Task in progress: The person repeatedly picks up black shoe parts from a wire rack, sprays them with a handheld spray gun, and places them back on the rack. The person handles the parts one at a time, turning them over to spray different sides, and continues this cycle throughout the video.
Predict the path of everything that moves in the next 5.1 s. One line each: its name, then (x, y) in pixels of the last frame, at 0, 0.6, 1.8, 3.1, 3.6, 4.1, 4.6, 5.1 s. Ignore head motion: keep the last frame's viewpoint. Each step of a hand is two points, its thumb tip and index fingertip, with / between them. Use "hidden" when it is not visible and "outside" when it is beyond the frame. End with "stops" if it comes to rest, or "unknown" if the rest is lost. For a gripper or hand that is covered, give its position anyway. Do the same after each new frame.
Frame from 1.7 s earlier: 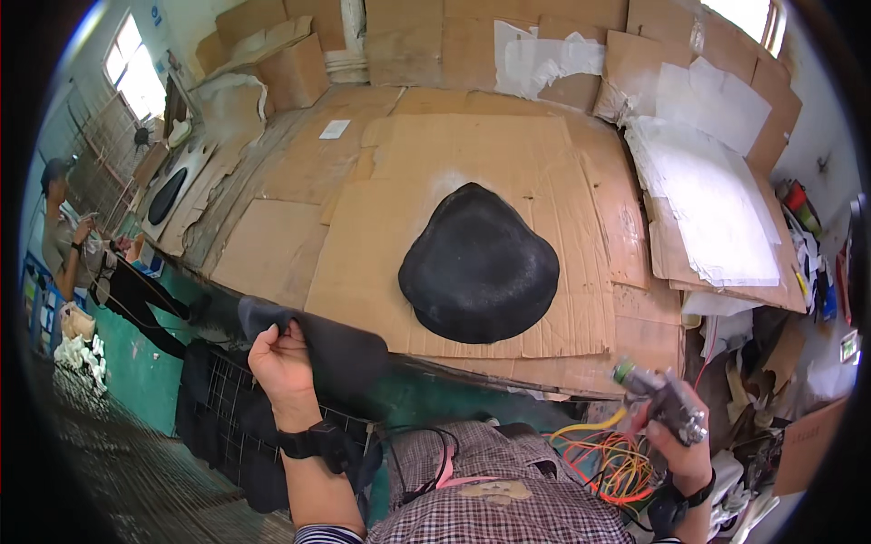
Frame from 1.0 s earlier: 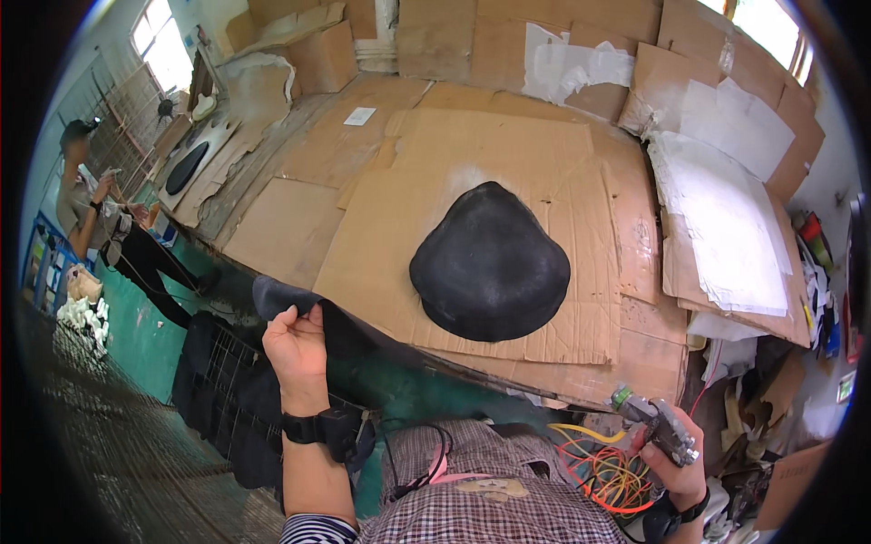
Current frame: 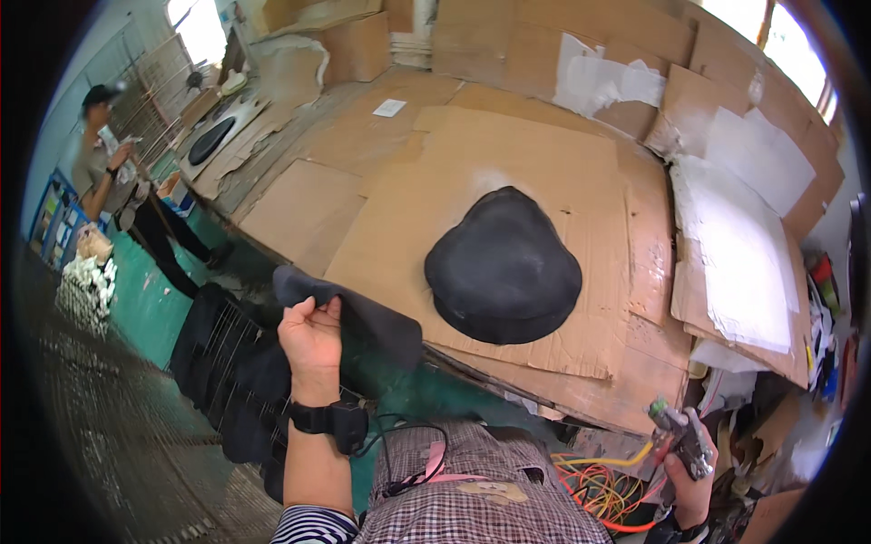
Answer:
metal spray gun with green nozzle: (685, 438) (567, 386) (555, 412) (670, 399) (553, 401) (468, 432) (431, 455) (393, 469)
black rounded leather piece: (351, 311) (333, 357) (321, 366) (331, 351) (299, 386) (267, 431) (277, 432) (246, 467)
left hand: (308, 300)/(300, 284) (314, 366)/(301, 346) (282, 370)/(267, 359) (292, 347)/(277, 332) (275, 404)/(260, 389) (269, 443)/(255, 430) (265, 450)/(252, 437) (258, 472)/(248, 470)
right hand: (670, 454)/(682, 414) (564, 413)/(557, 387) (551, 440)/(552, 404) (658, 418)/(659, 386) (550, 427)/(545, 392) (464, 459)/(463, 421) (426, 479)/(428, 443) (393, 491)/(391, 458)

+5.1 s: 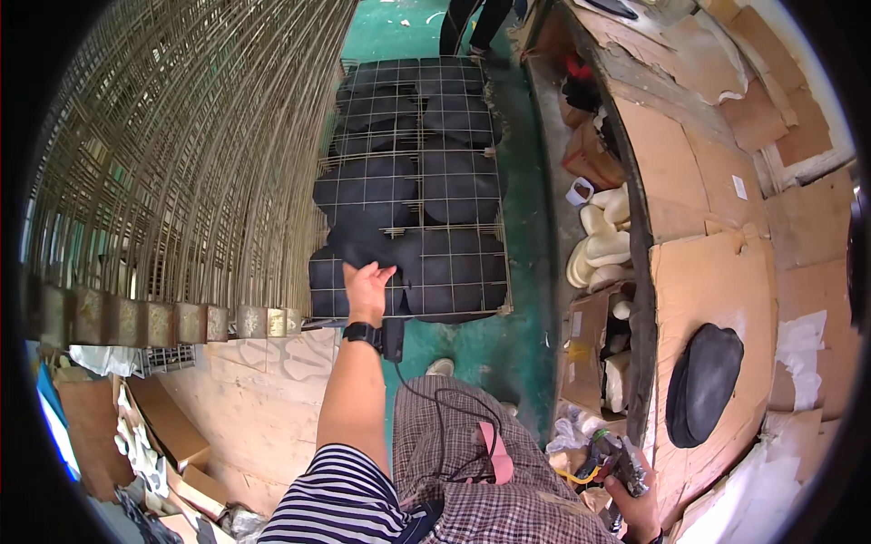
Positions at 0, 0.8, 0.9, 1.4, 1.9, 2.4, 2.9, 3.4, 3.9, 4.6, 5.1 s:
metal spray gun with green nozzle: (623, 462) (641, 487) (643, 499) (635, 518) (641, 481) (617, 465) (589, 456) (657, 485) (677, 543) outside outside
black rounded leather piece: (362, 242) (376, 290) (376, 290) (376, 290) (376, 290) (376, 290) (376, 290) (376, 290) (376, 290) hidden hidden
black rounded leather piece: (708, 382) (708, 382) (708, 382) (703, 380) (658, 345) (492, 305) (464, 276) (464, 276) (464, 276) hidden hidden
black rounded leather piece: hidden hidden hidden hidden (705, 381) (705, 381) (705, 381) (705, 381) (716, 394) (709, 403) (714, 403)
left hand: (376, 265)/(361, 247) (593, 312)/(594, 309) (649, 327)/(650, 325) (686, 331)/(680, 332) (631, 346)/(637, 325) (504, 278)/(499, 260) (439, 317)/(415, 306) (462, 334)/(445, 318) (677, 390)/(682, 385) (675, 408)/(680, 405) (661, 378)/(673, 366)
right hand: (606, 480)/(618, 448) (624, 502)/(640, 478) (627, 514)/(643, 494) (624, 523)/(636, 511) (632, 495)/(642, 476) (605, 479)/(618, 456) (578, 470)/(588, 447) (643, 497)/(658, 475) (670, 543)/(681, 534) outside outside/(696, 543)

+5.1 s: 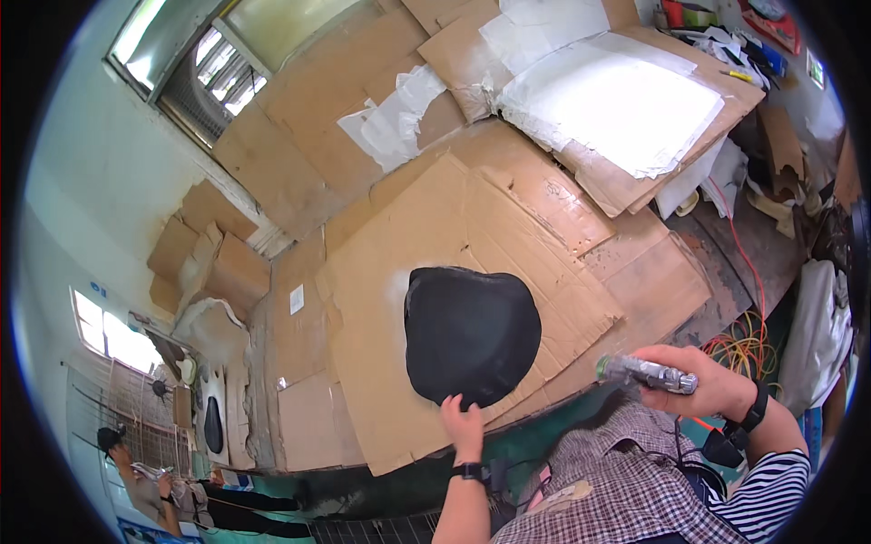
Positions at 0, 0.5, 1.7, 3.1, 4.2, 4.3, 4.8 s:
metal spray gun with green nozzle: (649, 374) (637, 442) (653, 360) (647, 330) (656, 341) (657, 347) (631, 417)
black rounded leather piece: (471, 336) (471, 336) (471, 336) (471, 331) (328, 316) (323, 351) (308, 446)
left hand: (474, 408)/(458, 397) (433, 481)/(426, 476) (423, 455)/(420, 451) (426, 383)/(426, 381) (288, 356)/(282, 347) (285, 387)/(281, 381) (299, 452)/(291, 447)
right hand: (645, 406)/(630, 365) (633, 469)/(621, 426) (644, 393)/(631, 349) (650, 359)/(633, 325) (659, 371)/(642, 338) (660, 373)/(646, 337) (627, 450)/(618, 408)

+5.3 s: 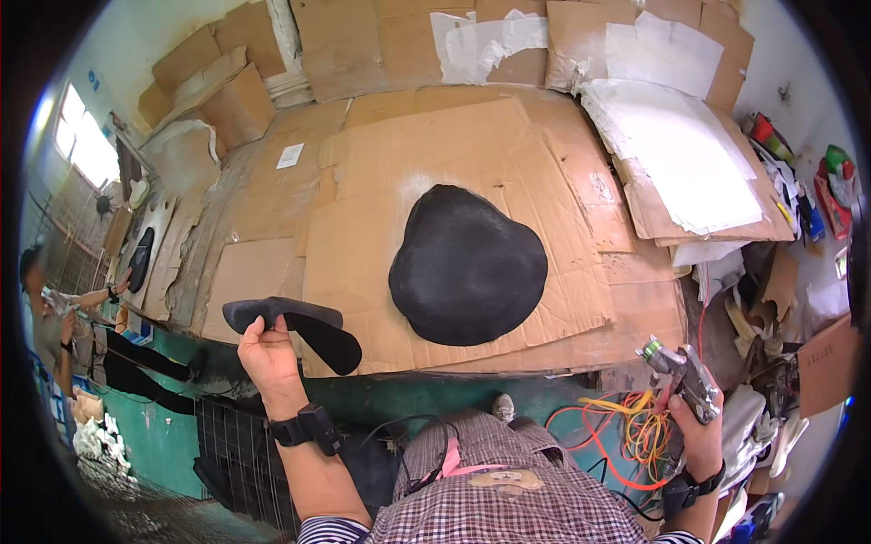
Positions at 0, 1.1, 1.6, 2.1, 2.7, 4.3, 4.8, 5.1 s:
metal spray gun with green nozzle: (683, 375) (678, 387) (689, 371) (691, 357) (551, 377) (429, 432) (576, 365) (580, 333)
black rounded leather piece: (297, 324) (320, 334) (334, 331) (332, 327) (293, 426) (300, 506) stops
left hand: (258, 319)/(252, 307) (275, 332)/(265, 319) (284, 332)/(270, 318) (283, 331)/(269, 319) (283, 454)/(264, 446) (329, 421)/(325, 418) (420, 306)/(412, 302) (385, 273)/(383, 268)
right hand: (672, 395)/(677, 361) (670, 408)/(666, 373) (683, 397)/(679, 360) (689, 385)/(681, 348) (562, 408)/(543, 366) (439, 454)/(427, 426) (573, 388)/(567, 358) (579, 354)/(572, 330)

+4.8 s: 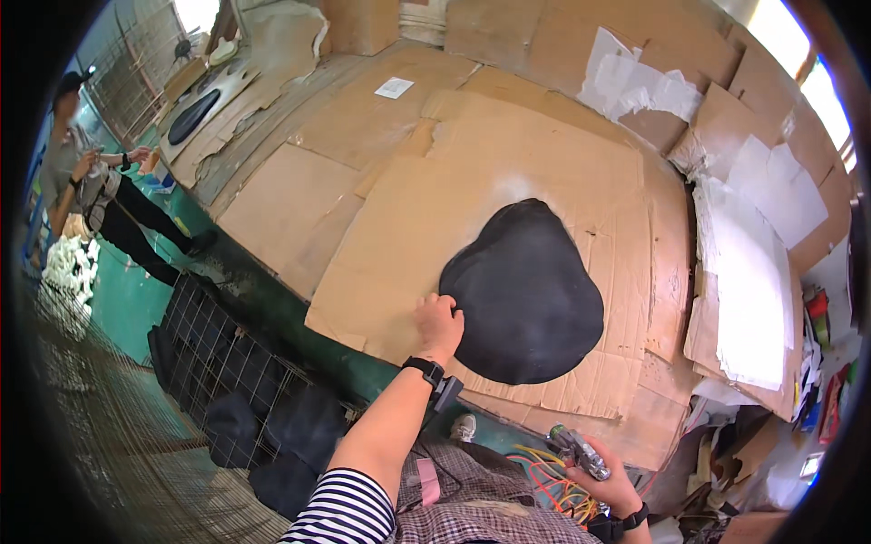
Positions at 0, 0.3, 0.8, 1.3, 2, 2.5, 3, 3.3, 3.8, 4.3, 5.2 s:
metal spray gun with green nozzle: (581, 453) (598, 423) (507, 421) (418, 434) (381, 424) (375, 429) (358, 428) (358, 427) (381, 429) (368, 431) (676, 461)
black rounded leather piece: (233, 423) (233, 423) (233, 423) (233, 423) (233, 423) (237, 421) (246, 446) (239, 441) (232, 443) (236, 432) (236, 432)
black rounded leather piece: (521, 294) (529, 290) (269, 371) (245, 371) (252, 373) stops
left hand: (458, 311)/(453, 303) (452, 272)/(453, 266) (231, 402)/(229, 391) (227, 374)/(226, 369) (279, 416)/(280, 416) (251, 441)/(251, 444) (261, 479)/(260, 478) (238, 453)/(238, 460) (232, 417)/(232, 421) (264, 438)/(261, 442) (368, 376)/(366, 367)
right hand: (567, 473)/(575, 441) (586, 442)/(592, 415) (505, 440)/(498, 413) (423, 452)/(415, 427) (382, 442)/(380, 419) (373, 443)/(376, 422) (360, 440)/(357, 422) (358, 440)/(358, 423) (383, 442)/(380, 424) (370, 447)/(367, 426) (665, 480)/(666, 445)

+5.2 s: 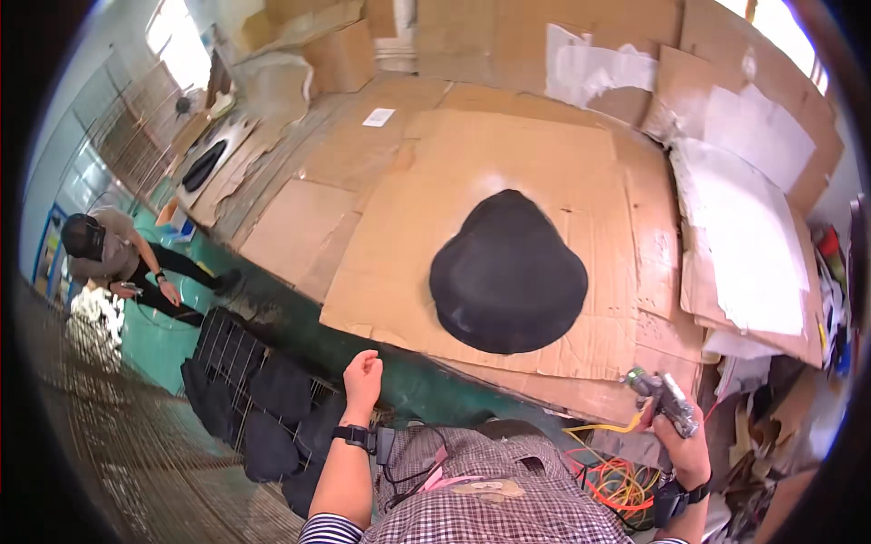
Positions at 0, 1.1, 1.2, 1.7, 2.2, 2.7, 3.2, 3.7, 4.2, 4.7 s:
metal spray gun with green nozzle: (664, 400) (662, 473) (657, 476) (681, 437) (661, 459) (682, 465) (668, 468) (703, 442) (682, 452) (688, 463)
black rounded leather piece: (508, 275) (508, 275) (508, 275) (508, 275) (508, 275) (508, 275) (515, 276) (514, 276) (468, 260) (365, 292)
left hand: (378, 361)/(376, 354) (395, 356)/(395, 350) (394, 354)/(394, 348) (405, 347)/(405, 343) (421, 308)/(421, 303) (439, 303)/(432, 295) (447, 294)/(447, 292) (454, 310)/(450, 301) (423, 191)/(424, 183) (283, 267)/(283, 258)
right hand: (654, 420)/(653, 386) (642, 487)/(656, 454) (634, 493)/(649, 459) (662, 451)/(676, 419) (641, 481)/(655, 441) (659, 489)/(673, 454) (652, 493)/(667, 453) (687, 463)/(700, 423) (661, 478)/(680, 437) (672, 485)/(689, 444)

